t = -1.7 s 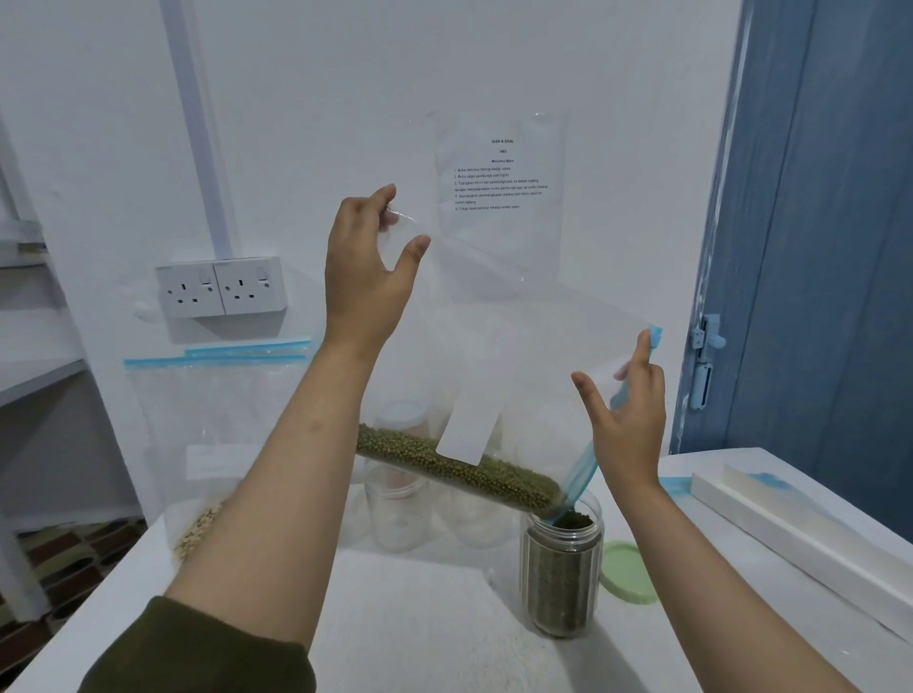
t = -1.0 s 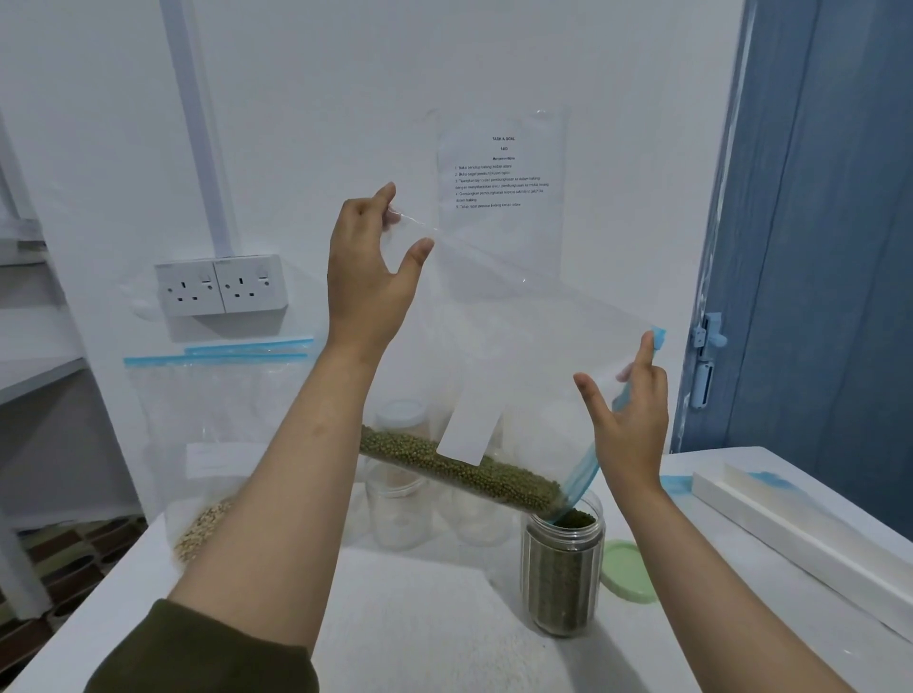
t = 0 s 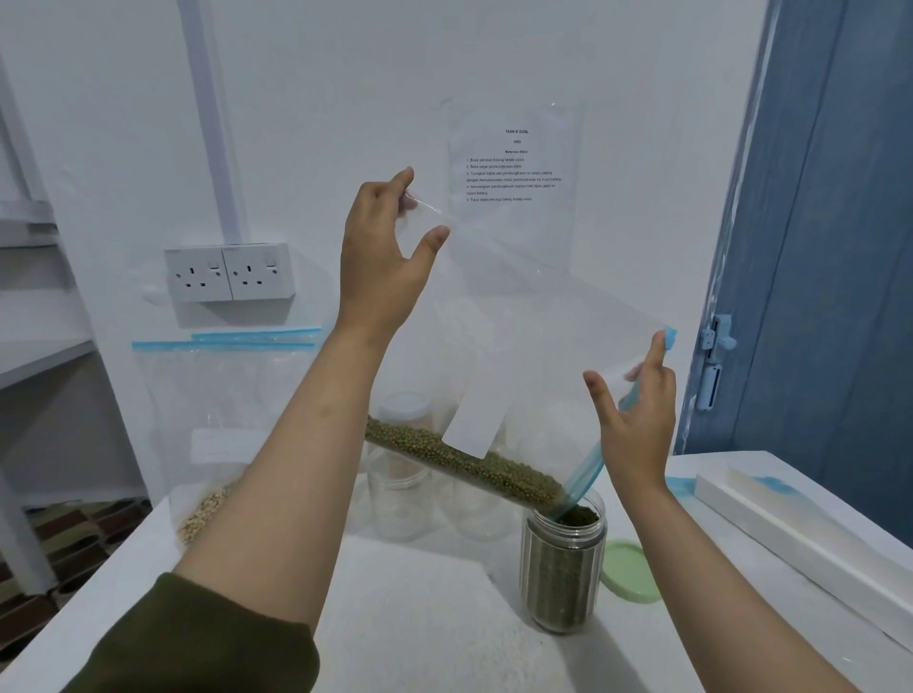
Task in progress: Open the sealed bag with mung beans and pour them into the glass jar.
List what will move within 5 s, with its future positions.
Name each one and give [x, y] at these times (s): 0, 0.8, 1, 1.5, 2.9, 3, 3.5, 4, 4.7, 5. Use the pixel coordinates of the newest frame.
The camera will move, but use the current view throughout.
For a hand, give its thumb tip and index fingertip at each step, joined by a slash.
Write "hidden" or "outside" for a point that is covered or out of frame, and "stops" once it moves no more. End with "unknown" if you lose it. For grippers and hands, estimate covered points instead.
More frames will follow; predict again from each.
clear zip bag of mung beans: [495, 359] [495, 358] [494, 359] [490, 361] [485, 358] [484, 358] [480, 359] [468, 362] [464, 361] [460, 366]
left hand: [441, 225]/[408, 175] [442, 224]/[407, 173] [441, 226]/[405, 174] [437, 231]/[400, 178] [425, 225]/[389, 173] [422, 226]/[386, 174] [418, 228]/[380, 176] [397, 232]/[358, 181] [392, 230]/[351, 178] [384, 239]/[344, 186]
right hand: [595, 370]/[669, 331] [596, 368]/[668, 328] [596, 369]/[669, 329] [593, 368]/[666, 328] [589, 360]/[666, 319] [589, 359]/[668, 319] [586, 360]/[660, 317] [573, 355]/[638, 311] [576, 356]/[644, 310] [584, 373]/[643, 326]

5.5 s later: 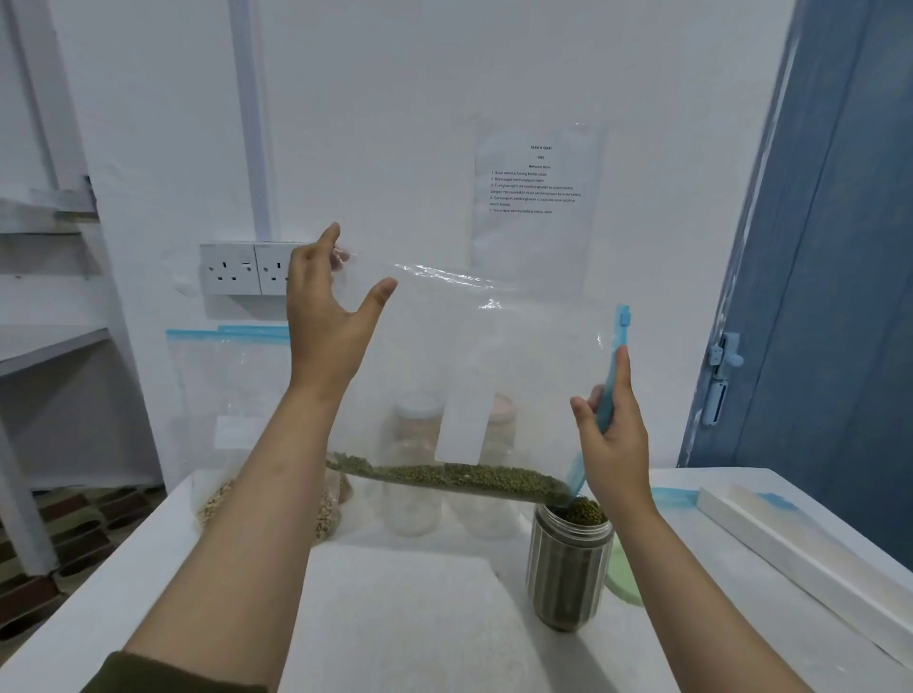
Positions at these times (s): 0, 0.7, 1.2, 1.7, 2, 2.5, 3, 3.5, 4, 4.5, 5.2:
clear zip bag of mung beans: [464, 386] [427, 423] [396, 485] [391, 499] [395, 496] [414, 488] stops
left hand: [390, 277]/[338, 229] [344, 374]/[279, 334] [306, 488]/[258, 480] [424, 444]/[382, 388] [441, 435]/[415, 382] [441, 413]/[410, 359] [418, 417]/[408, 380] [415, 408]/[400, 372] [418, 408]/[397, 372] [416, 402]/[391, 365] [388, 408]/[361, 372]
right hand: [578, 395]/[624, 345] [541, 397]/[570, 335] [499, 424]/[503, 360] [497, 442]/[490, 381] [491, 442]/[502, 376] [529, 444]/[556, 375] [551, 462]/[575, 400] [550, 445]/[579, 381] [570, 463]/[590, 409] [569, 448]/[600, 389] [560, 450]/[592, 394]

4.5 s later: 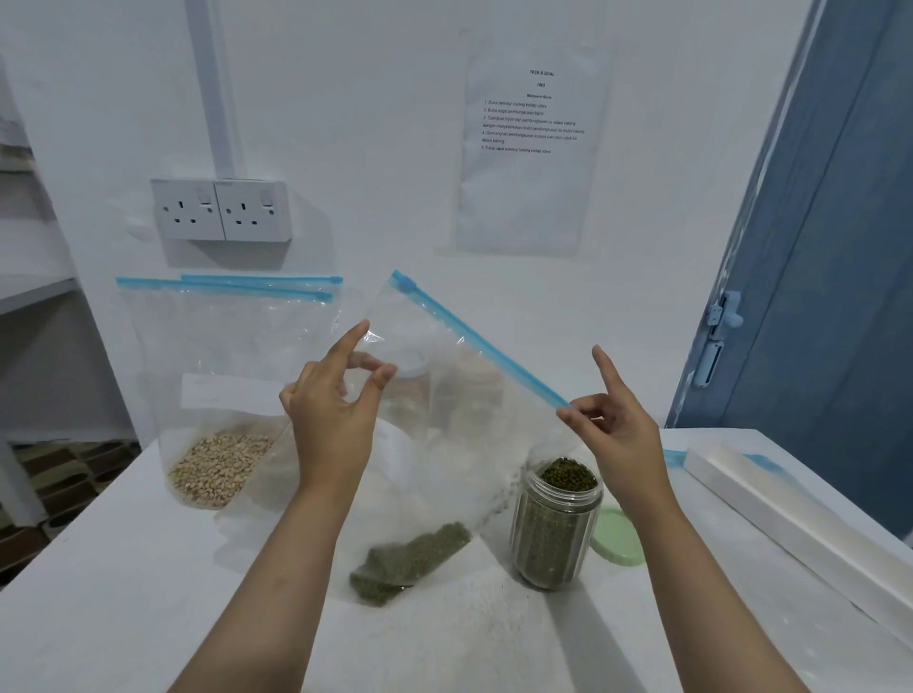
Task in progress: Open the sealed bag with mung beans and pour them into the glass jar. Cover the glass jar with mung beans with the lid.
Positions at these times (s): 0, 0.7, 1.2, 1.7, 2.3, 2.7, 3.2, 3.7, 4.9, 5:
clear zip bag of mung beans: [394, 446] [393, 448] [330, 428] [231, 415] stops
ribbed glass jar of mung beans: [555, 526] [555, 526] [555, 526] [555, 526] [555, 526] [555, 526] [568, 518] [582, 517] stops
light green jar lid: [618, 537] [618, 537] [618, 537] [618, 537] [618, 537] [618, 537] [609, 529] [614, 449] [570, 463] [570, 459]
left hand: [392, 361]/[365, 319] [362, 368]/[331, 327] [233, 348]/[212, 319] [165, 339]/[127, 309] [309, 438]/[309, 412] [522, 490]/[503, 448] [559, 494]/[526, 453] [538, 453]/[524, 429] [577, 471]/[534, 440] [564, 469]/[535, 436]
right hand: [560, 412]/[596, 348] [550, 414]/[587, 354] [447, 319]/[438, 284] [265, 327]/[304, 284] [358, 399]/[368, 365] [611, 500]/[611, 465] [596, 551]/[602, 528] [609, 479]/[634, 420] [596, 446]/[573, 435] [600, 442]/[575, 431]

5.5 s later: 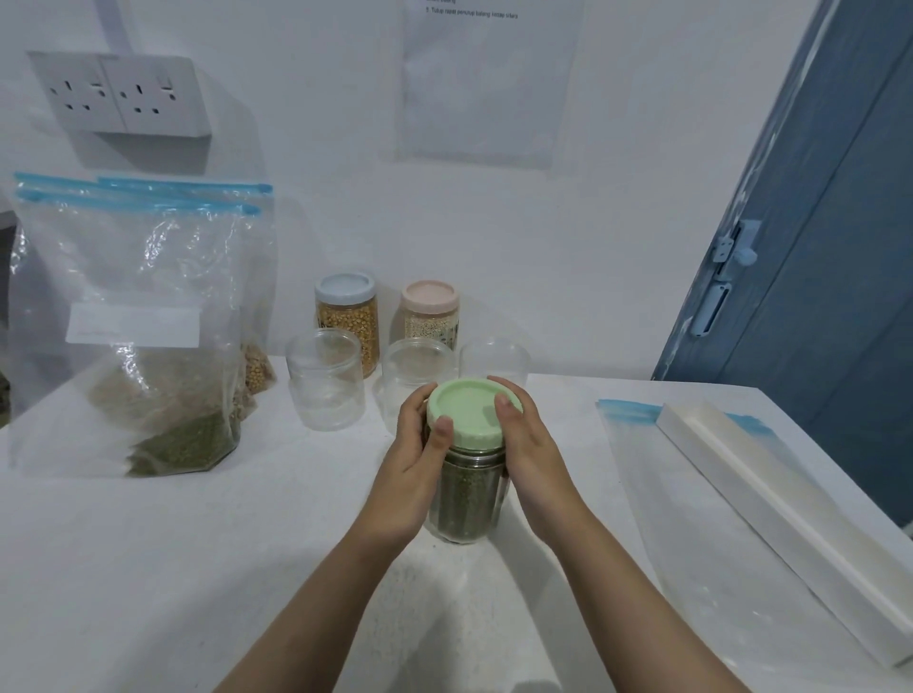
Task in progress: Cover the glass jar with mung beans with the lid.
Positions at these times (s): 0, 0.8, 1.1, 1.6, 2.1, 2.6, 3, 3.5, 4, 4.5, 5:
ribbed glass jar of mung beans: [466, 480] [469, 480] [467, 481] [465, 481] [464, 481] [464, 484] [466, 486] [464, 485] [462, 484] [462, 480] [547, 274]
light green jar lid: [475, 410] [476, 414] [474, 414] [472, 415] [469, 414] [474, 419] [472, 420] [472, 421] [466, 421] [469, 412] [552, 210]
left hand: [442, 412]/[444, 382] [440, 411]/[449, 379] [440, 401]/[443, 377] [431, 409]/[433, 375] [448, 416]/[447, 382] [433, 406]/[439, 375] [484, 437]/[449, 382] [435, 411]/[442, 379] [449, 409]/[450, 379] [445, 396]/[457, 369] [513, 204]/[524, 179]
right hand: [498, 390]/[485, 376] [491, 396]/[489, 382] [512, 389]/[487, 385] [517, 390]/[501, 395] [518, 379]/[480, 380] [534, 394]/[499, 407] [512, 395]/[485, 385] [519, 396]/[489, 394] [495, 399]/[487, 384] [506, 407]/[493, 383] [579, 207]/[570, 186]

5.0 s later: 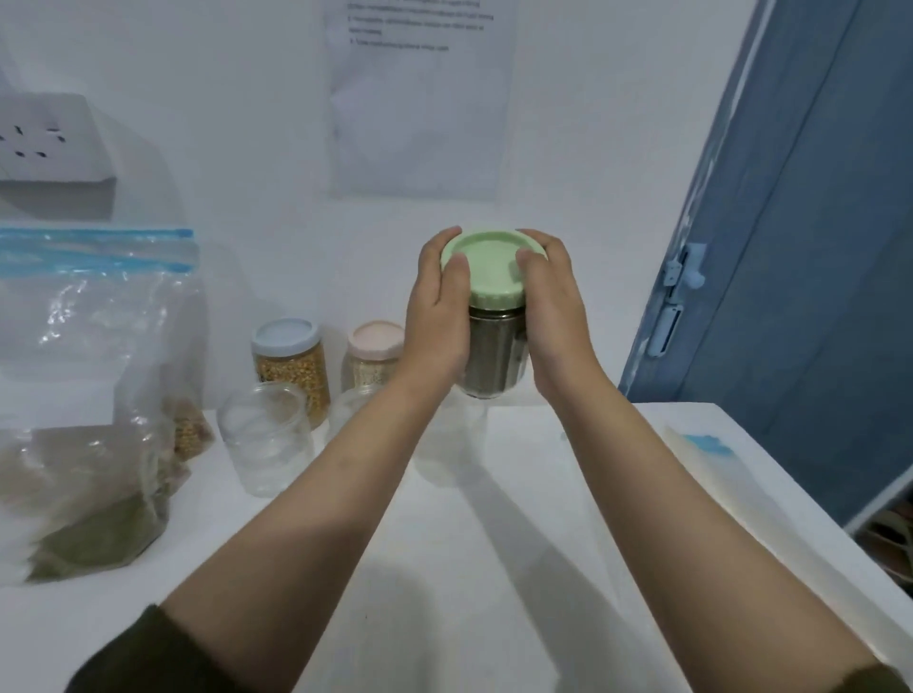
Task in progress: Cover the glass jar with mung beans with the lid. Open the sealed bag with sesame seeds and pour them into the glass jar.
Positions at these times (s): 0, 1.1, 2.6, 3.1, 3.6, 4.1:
ribbed glass jar of mung beans: [494, 332] [465, 375] stops
light green jar lid: [494, 266] [464, 334] stops
clear round container: [451, 436] [451, 436] [354, 636] [309, 635] [294, 643] [277, 639]
clear round lid: [451, 402] [451, 402] [358, 581] [316, 580] [301, 585] [286, 572]
left hand: [453, 256]/[463, 228] [444, 322]/[438, 319] [321, 575]/[327, 540] [242, 567]/[279, 523] [218, 592]/[267, 535] [207, 600]/[247, 528]
right hand: [523, 257]/[512, 234] [477, 322]/[473, 321] [392, 563]/[378, 546] [335, 583]/[348, 536] [357, 583]/[357, 542] [281, 613]/[333, 522]

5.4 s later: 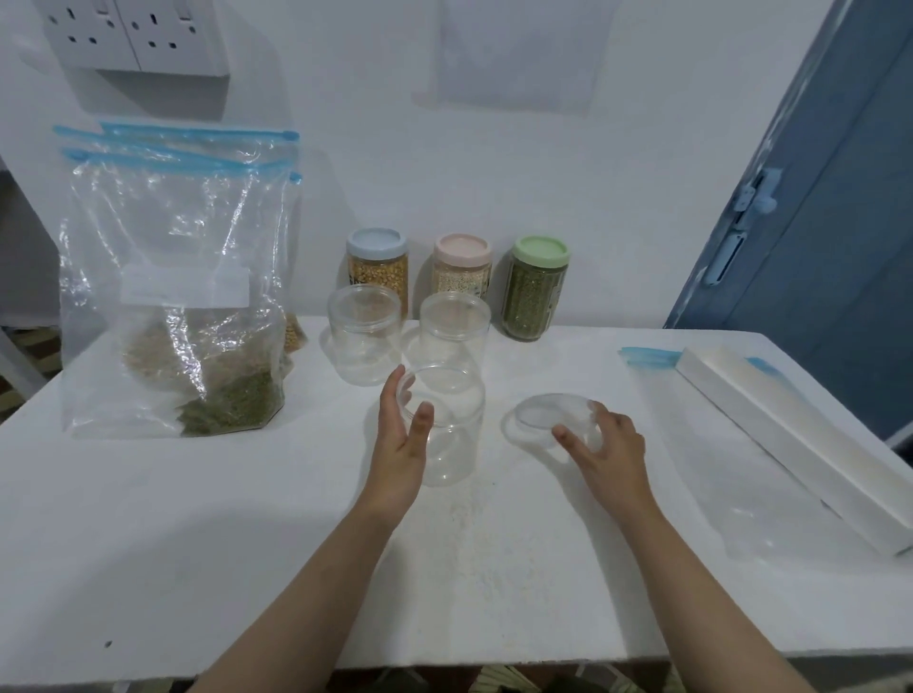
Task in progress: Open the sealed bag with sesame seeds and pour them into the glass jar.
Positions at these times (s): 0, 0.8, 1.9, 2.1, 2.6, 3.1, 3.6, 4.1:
clear zip bag of mung beans: [178, 296] [178, 296] [163, 296] [173, 284] [207, 271] [201, 320] [211, 328] [233, 330]
clear round container: [444, 429] [425, 424] stops
clear round lid: [556, 416] hidden [537, 425] stops
left hand: [430, 395]/[403, 360] [351, 322]/[335, 300] [74, 274]/[32, 236] [59, 247]/[15, 203] [145, 233]/[110, 168] [134, 261]/[83, 196] [120, 283]/[101, 224] [164, 318]/[75, 294]
right hand: [555, 425]/[583, 406] [514, 355]/[509, 337] [239, 262]/[268, 192] [276, 286]/[308, 211] [234, 243]/[258, 172] [229, 215]/[226, 123] [222, 213]/[273, 115] [241, 240]/[283, 143]

